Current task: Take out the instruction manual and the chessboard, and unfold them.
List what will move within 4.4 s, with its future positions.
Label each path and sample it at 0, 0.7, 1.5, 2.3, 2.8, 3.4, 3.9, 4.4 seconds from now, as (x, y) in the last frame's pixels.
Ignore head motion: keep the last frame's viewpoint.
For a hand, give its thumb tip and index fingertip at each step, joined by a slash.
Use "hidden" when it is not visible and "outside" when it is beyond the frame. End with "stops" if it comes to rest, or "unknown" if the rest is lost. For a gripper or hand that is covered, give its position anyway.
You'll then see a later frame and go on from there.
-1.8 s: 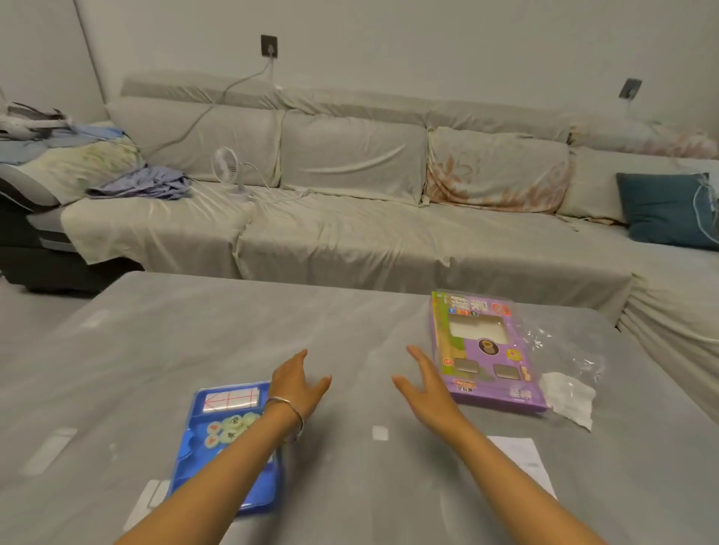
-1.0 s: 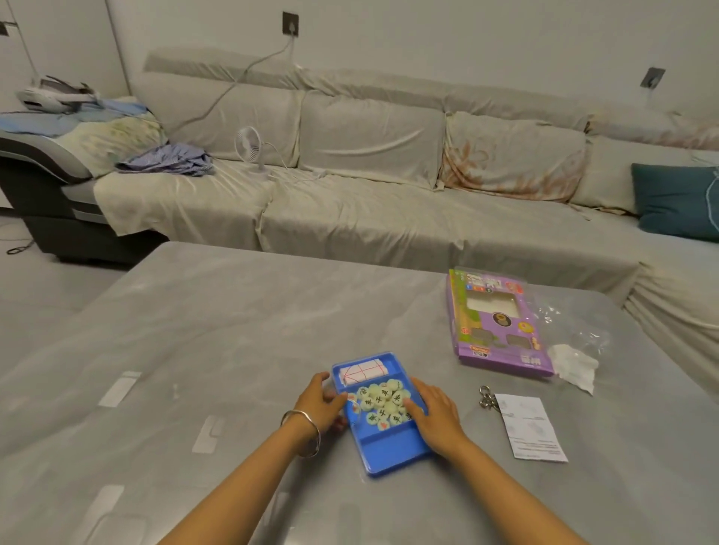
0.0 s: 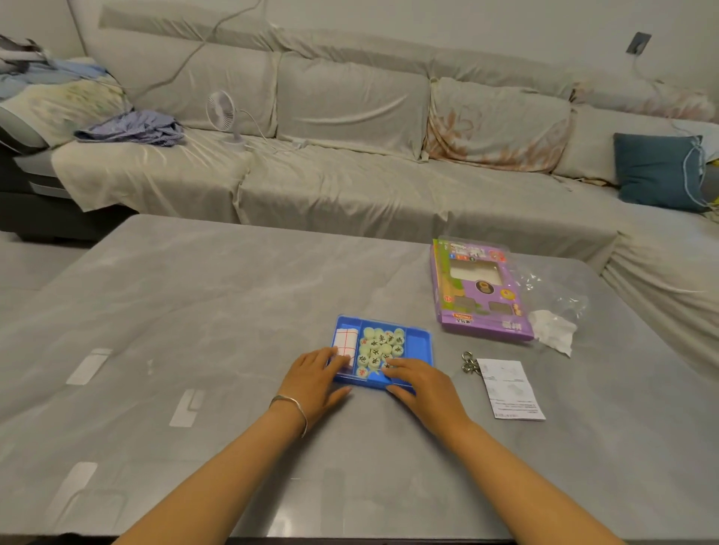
blue plastic chess case with clear lid: (381, 354) (385, 353) (372, 358) (372, 354) (369, 353) (367, 348) (361, 345) (366, 356)
white chessboard sheet with red grid: (345, 344) (348, 348) (363, 383) (366, 383) (362, 384) (358, 386) (351, 384) (351, 384)
left hand: (356, 386)/(346, 355) (363, 380)/(365, 336) (388, 397)/(342, 335) (386, 396)/(342, 333) (383, 396)/(340, 332) (382, 397)/(339, 329) (373, 395)/(330, 325) (372, 340)/(349, 344)
right hand: (386, 385)/(383, 368) (369, 374)/(376, 353) (393, 364)/(396, 387) (389, 355)/(391, 364) (396, 367)/(389, 370) (384, 354)/(375, 372) (389, 376)/(371, 368) (398, 363)/(389, 369)

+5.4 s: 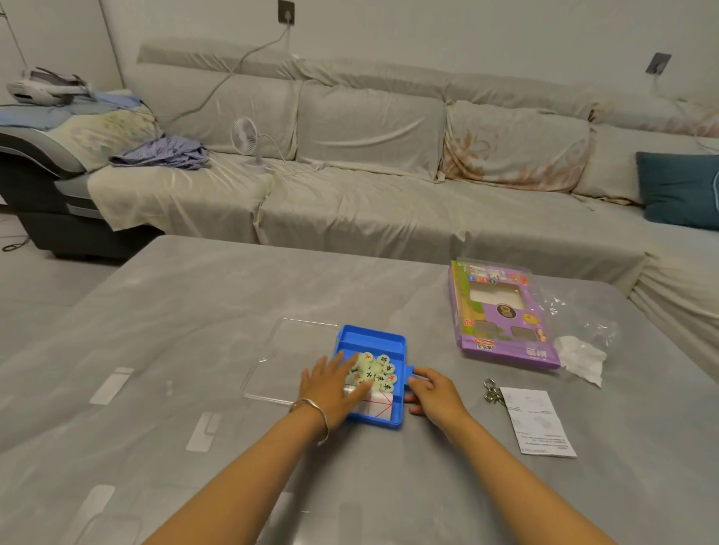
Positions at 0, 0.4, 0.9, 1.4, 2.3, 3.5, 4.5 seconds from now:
blue plastic chess case with clear lid: (370, 376) (268, 341) stops
white chessboard sheet with red grid: (374, 405) (343, 387) (277, 352) (324, 325) (366, 300) (373, 298) (385, 317)
left hand: (369, 380)/(354, 347) (345, 379)/(328, 345) (287, 341)/(273, 320) (319, 275)/(312, 304) (336, 247)/(352, 268) (355, 262)/(323, 258) (351, 256)/(347, 257)
right hand: (410, 379)/(409, 368) (358, 380)/(356, 369) (289, 338)/(292, 338) (345, 303)/(337, 305) (386, 280)/(394, 276) (411, 247)/(397, 258) (423, 260)/(438, 251)

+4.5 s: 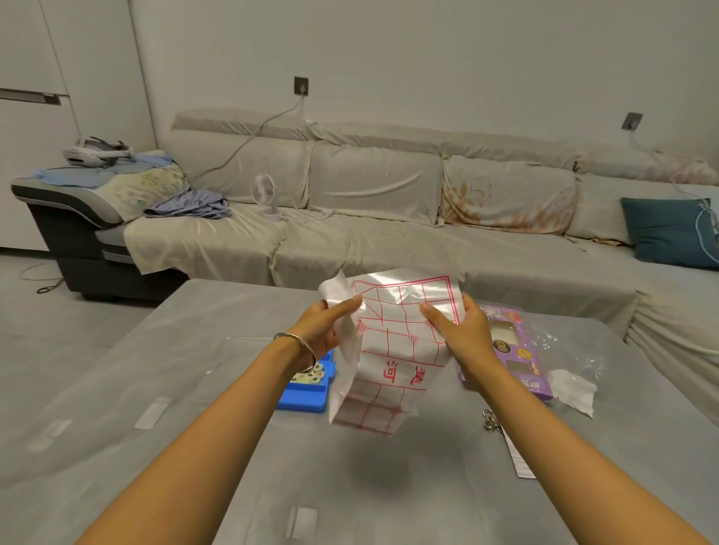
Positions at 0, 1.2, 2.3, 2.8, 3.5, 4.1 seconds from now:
blue plastic chess case with clear lid: (307, 381) (307, 381) (297, 366) (253, 354) (237, 356) (237, 356)
white chessboard sheet with red grid: (391, 348) (395, 376) (377, 451) (367, 428) (350, 427) (367, 414)
left hand: (364, 299)/(359, 300) (358, 320)/(350, 353) (310, 381)/(306, 359) (258, 363)/(248, 347) (337, 367)/(334, 347) (355, 352)/(346, 330)
right hand: (421, 302)/(433, 294) (428, 310)/(439, 302) (363, 411)/(369, 389) (342, 404)/(349, 376) (348, 364)/(354, 346) (390, 357)/(393, 341)

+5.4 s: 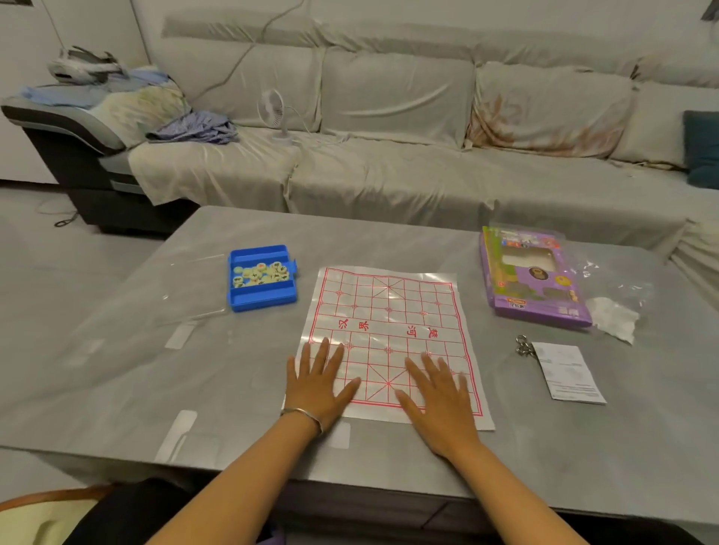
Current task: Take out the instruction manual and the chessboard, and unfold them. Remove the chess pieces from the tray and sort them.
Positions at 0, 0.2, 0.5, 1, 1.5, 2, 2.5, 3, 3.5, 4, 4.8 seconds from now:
handful of round chess pieces: hidden hidden hidden hidden hidden hidden (263, 292) (264, 294) (248, 342) (236, 367) (236, 367)
left hand: (359, 379)/(340, 337) (359, 383)/(335, 338) (344, 335)/(316, 308) (265, 307)/(254, 297) (248, 294)/(232, 274) (257, 296)/(255, 277) (259, 300)/(255, 287) (263, 294)/(262, 290) (246, 339)/(240, 342) (233, 315)/(230, 310) (265, 308)/(268, 294)
right hand: (403, 392)/(409, 352) (430, 394)/(442, 354) (415, 345)/(430, 319) (278, 301)/(282, 280) (262, 295)/(270, 270) (264, 298)/(272, 275) (262, 301)/(265, 286) (261, 299)/(263, 290) (241, 347)/(251, 343) (262, 326)/(259, 316) (276, 308)/(276, 286)

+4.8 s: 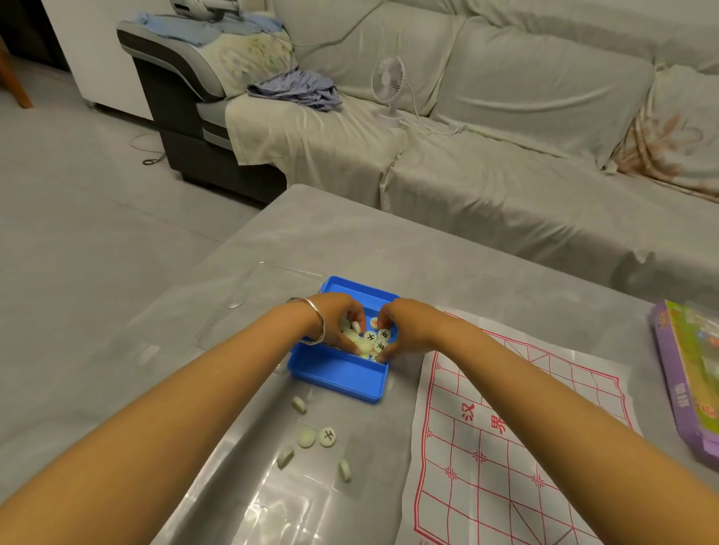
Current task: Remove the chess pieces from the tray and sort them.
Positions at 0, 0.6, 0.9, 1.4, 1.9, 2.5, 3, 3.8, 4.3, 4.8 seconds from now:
handful of round chess pieces: (368, 338) (367, 341) (368, 337) (364, 320) (314, 421) hidden hidden hidden hidden hidden
handful of round chess pieces: hidden hidden hidden hidden hidden hidden (356, 343) (355, 340) (353, 327) (314, 396)
left hand: (360, 353)/(365, 331) (366, 356)/(366, 333) (369, 347)/(368, 331) (365, 330)/(361, 316) (309, 425)/(306, 411) (343, 344)/(344, 307) (345, 353)/(354, 318) (351, 345)/(348, 337) (344, 325)/(344, 321) (300, 402)/(300, 397)
right hand: (374, 357)/(375, 321) (368, 356)/(374, 335) (365, 348)/(369, 334) (369, 325)/(374, 320) (333, 448)/(340, 437) (370, 353)/(362, 318) (365, 359)/(354, 329) (356, 357)/(357, 342) (360, 334)/(363, 325) (332, 396)/(335, 388)

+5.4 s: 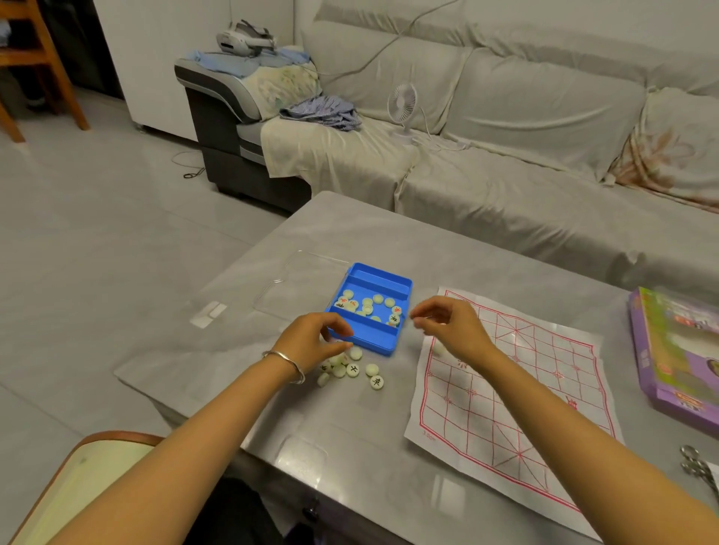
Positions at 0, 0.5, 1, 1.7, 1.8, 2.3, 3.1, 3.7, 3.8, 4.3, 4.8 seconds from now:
handful of round chess pieces: hidden hidden hidden hidden (382, 309) (384, 310) (342, 355) (338, 362) stops
left hand: (351, 344)/(350, 335) (361, 354)/(355, 346) (330, 368)/(331, 327) (373, 305)/(373, 293) (375, 314)/(374, 292) (376, 317)/(377, 306) (319, 347)/(316, 344) (316, 343)/(308, 332) (327, 326)/(323, 311) (362, 289)/(363, 280) (361, 285)/(360, 279)
right hand: (414, 320)/(410, 313) (430, 347)/(426, 340) (368, 362)/(366, 357) (387, 322)/(384, 296) (386, 323)/(383, 293) (388, 319)/(391, 308) (353, 372)/(355, 361) (352, 356)/(353, 346) (369, 327)/(369, 318) (377, 307)/(368, 288) (366, 306)/(361, 297)

